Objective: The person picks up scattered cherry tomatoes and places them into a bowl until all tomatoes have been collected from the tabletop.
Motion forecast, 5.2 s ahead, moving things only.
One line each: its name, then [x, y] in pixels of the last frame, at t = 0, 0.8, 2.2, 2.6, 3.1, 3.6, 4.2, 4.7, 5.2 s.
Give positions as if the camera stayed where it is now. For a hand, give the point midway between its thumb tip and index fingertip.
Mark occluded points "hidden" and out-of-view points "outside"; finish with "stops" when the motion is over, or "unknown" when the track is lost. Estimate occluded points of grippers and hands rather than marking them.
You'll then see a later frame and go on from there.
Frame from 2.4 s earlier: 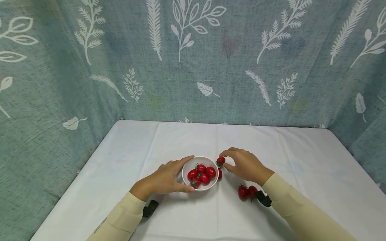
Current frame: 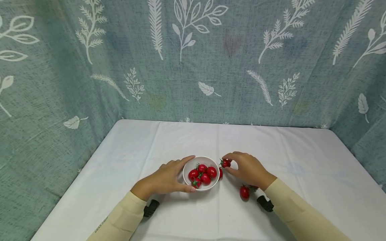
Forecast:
red cherry tomato: [226, 163] [215, 167] [202, 171] stops
right hand: [216, 164] [205, 167] [195, 172] [205, 172] [213, 171] [211, 172] [213, 175] [215, 177] [215, 179]

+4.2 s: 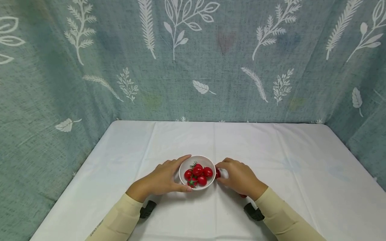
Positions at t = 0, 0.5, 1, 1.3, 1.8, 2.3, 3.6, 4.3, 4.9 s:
red cherry tomato: [218, 173] [219, 175] [219, 176] [219, 177] [221, 169] [221, 164] [206, 173] stops
right hand: [209, 174] [211, 176] [211, 178] [211, 178] [215, 172] [214, 166] [198, 174] [203, 171] [223, 169]

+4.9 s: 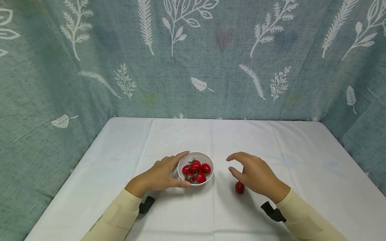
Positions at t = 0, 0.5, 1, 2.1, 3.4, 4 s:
red cherry tomato: [249, 176] [249, 176] [249, 176] [242, 168] [208, 168] [205, 170]
right hand: [221, 165] [236, 174] [240, 178] [233, 171] [198, 169] [196, 171]

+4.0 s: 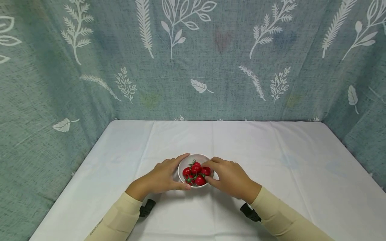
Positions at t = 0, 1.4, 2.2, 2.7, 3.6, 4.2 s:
red cherry tomato: [241, 190] [241, 190] [241, 190] [241, 190] [230, 172] [207, 160]
right hand: [196, 173] [222, 177] [232, 190] [231, 190] [220, 174] [198, 162]

